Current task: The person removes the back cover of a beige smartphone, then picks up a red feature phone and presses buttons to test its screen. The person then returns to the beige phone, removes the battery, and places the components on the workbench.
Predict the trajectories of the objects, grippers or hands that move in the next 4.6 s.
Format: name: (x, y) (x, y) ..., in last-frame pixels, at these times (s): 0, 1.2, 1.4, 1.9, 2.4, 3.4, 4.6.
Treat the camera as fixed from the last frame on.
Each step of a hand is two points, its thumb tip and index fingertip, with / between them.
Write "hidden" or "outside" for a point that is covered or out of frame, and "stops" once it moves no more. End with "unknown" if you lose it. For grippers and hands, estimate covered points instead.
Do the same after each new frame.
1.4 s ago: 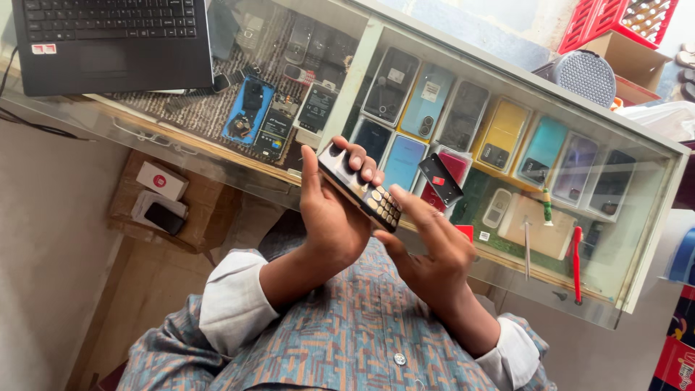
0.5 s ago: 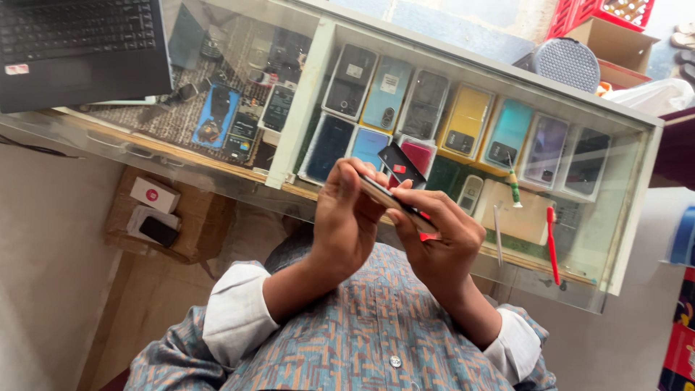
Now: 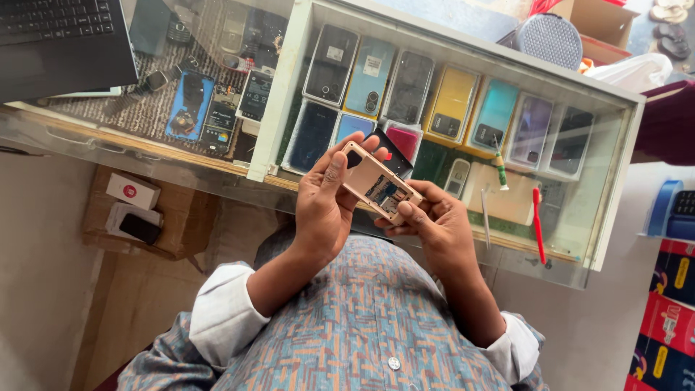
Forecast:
black and beige keypad phone: (378, 184) (294, 195) (318, 200) (358, 196) (387, 208) (457, 231) (455, 213)
small white SIM card: (441, 207) (441, 207) (441, 207) (440, 207) (442, 206) (477, 255) (476, 231)
left hand: (335, 154)/(358, 134) (304, 161)/(323, 190) (333, 176)/(347, 193) (369, 174)/(381, 181) (402, 192)/(409, 195) (490, 251)/(479, 243) (488, 228)/(478, 223)
right hand: (403, 203)/(396, 185) (414, 204)/(416, 196) (448, 207)/(455, 196) (445, 205)/(448, 206) (445, 208)/(450, 201) (484, 254)/(492, 258) (499, 231)/(496, 228)

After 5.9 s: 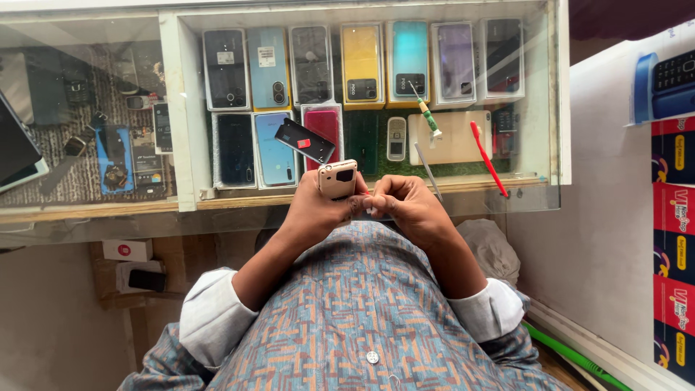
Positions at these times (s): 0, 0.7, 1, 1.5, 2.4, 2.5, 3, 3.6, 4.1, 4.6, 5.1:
black and beige keypad phone: (338, 187) (346, 186) (336, 181) (304, 195) (216, 205) (214, 206) (233, 206) (265, 183) (305, 188) (337, 190) (347, 194)
small white SIM card: (369, 207) (380, 198) (376, 189) (333, 191) (251, 179) (256, 181) (272, 186) (265, 214) (304, 216) (333, 223) (344, 229)
left hand: (376, 202)/(363, 200) (381, 196)/(371, 195) (373, 184)/(362, 183) (324, 183)/(329, 180) (213, 174)/(229, 182) (202, 181)/(221, 179) (228, 211)/(245, 193) (247, 223)/(258, 156) (289, 229)/(295, 159) (318, 232)/(329, 165) (328, 234)/(339, 169)
right hand: (377, 197)/(377, 202) (387, 199)/(384, 201) (400, 194)/(401, 197) (344, 196)/(349, 172) (250, 182)/(260, 178) (258, 183)/(266, 178) (277, 186)/(281, 180) (278, 214)/(271, 198) (320, 219)/(316, 214) (341, 224)/(347, 218) (351, 228)/(355, 222)

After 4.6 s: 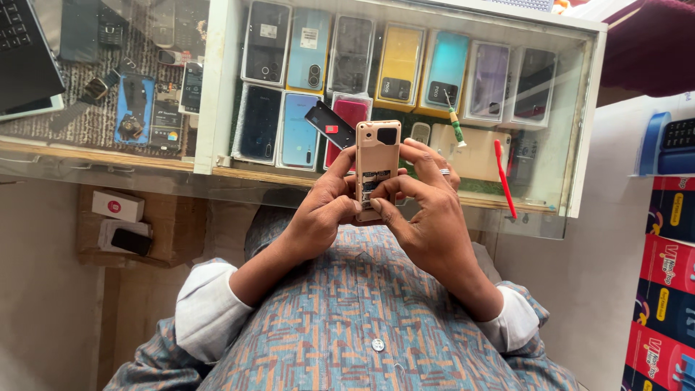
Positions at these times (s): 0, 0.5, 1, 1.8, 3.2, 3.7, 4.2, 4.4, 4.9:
black and beige keypad phone: (378, 172) (387, 177) (387, 179) (390, 180) (378, 181) (285, 150) (216, 146) (206, 142) (188, 137)
red phone battery: hidden hidden hidden hidden hidden (377, 188) (391, 178) (387, 164) (328, 138)
small white SIM card: (368, 203) (377, 210) hidden hidden (370, 207) (295, 189) (222, 172) (210, 170) (186, 165)
left hand: (351, 209)/(373, 147) (360, 213)/(381, 153) (359, 212)/(384, 154) (364, 211)/(391, 156) (376, 203)/(379, 158) (291, 170)/(286, 127) (220, 177)/(208, 117) (203, 173)/(206, 113) (149, 107)/(223, 117)
right hand: (376, 205)/(383, 201) (384, 211)/(389, 206) (382, 207)/(388, 204) (383, 207)/(390, 205) (399, 182)/(379, 178) (376, 168)/(385, 161) (375, 178)/(383, 166) (363, 157)/(361, 150) (290, 125)/(292, 108)

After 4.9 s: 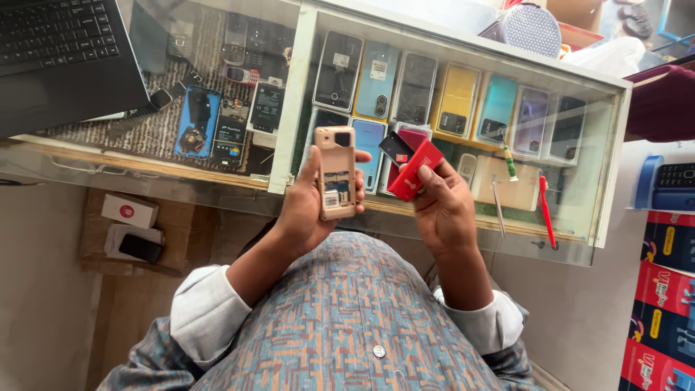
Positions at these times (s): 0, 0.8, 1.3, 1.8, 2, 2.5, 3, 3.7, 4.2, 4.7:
black and beige keypad phone: (336, 173) (348, 184) (348, 192) (369, 191) (375, 197) (395, 213) (451, 203) (431, 168) (389, 161) (383, 161)
red phone battery: (415, 171) (349, 192) (347, 195) hidden hidden hidden hidden hidden hidden hidden
left hand: (310, 145)/(365, 155) (322, 155)/(361, 161) (321, 165)/(358, 168) (368, 188)/(363, 166) (370, 193)/(369, 172) (390, 183)/(395, 173) (451, 202)/(446, 182) (379, 220)/(371, 236) (356, 242)/(337, 257) (347, 251)/(338, 262)
right hand: (427, 168)/(421, 151) (347, 196)/(357, 163) (335, 217)/(353, 164) (382, 194)/(369, 176) (392, 213)/(376, 183) (410, 222)/(390, 192) (466, 216)/(445, 186) (443, 181)/(429, 154) (400, 173)/(389, 146) (395, 171)/(385, 145)

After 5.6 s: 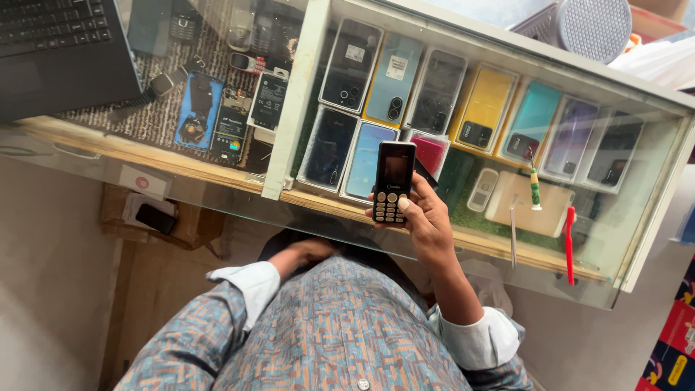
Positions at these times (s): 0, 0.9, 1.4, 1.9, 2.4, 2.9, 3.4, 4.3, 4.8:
black and beige keypad phone: (393, 184) (405, 193) (381, 201) (323, 187) (298, 189) (285, 205) (222, 208) (171, 204) (266, 195)
black phone back cover with red sticker: (425, 176) (425, 176) (425, 176) (409, 174) (445, 163) (462, 163) stops
left hand: (357, 252)/(354, 250) (356, 268)/(346, 265) (373, 207)/(380, 193) (317, 184)/(323, 181) (291, 187)/(297, 178) (277, 204)/(284, 195) (213, 209)/(220, 200) (158, 207)/(168, 196) (256, 196)/(266, 184)
right hand: (402, 197)/(394, 169) (415, 206)/(406, 175) (388, 218)/(386, 181) (405, 192)/(430, 163) (435, 182)/(465, 167) (444, 183)/(471, 168) (337, 168)/(380, 127) (263, 272)/(259, 251) (366, 270)/(370, 262)

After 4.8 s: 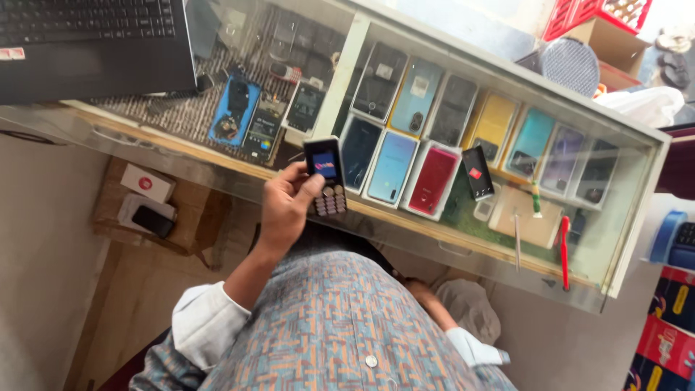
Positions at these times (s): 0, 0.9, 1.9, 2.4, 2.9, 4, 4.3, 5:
black and beige keypad phone: (326, 177) (416, 194) (416, 184) (412, 185) (413, 184) (414, 187) (410, 189) (420, 189)
left hand: (319, 177)/(325, 168) (420, 190)/(422, 183) (422, 187)/(426, 146) (410, 192)/(417, 140) (408, 192)/(416, 142) (406, 200)/(413, 149) (406, 202)/(410, 149) (412, 206)/(420, 149)
right hand: (385, 269)/(385, 263) (409, 202)/(408, 179) (410, 183)/(412, 161) (407, 184)/(407, 160) (406, 189)/(407, 163) (409, 201)/(406, 167) (403, 201)/(403, 166) (421, 206)/(411, 165)

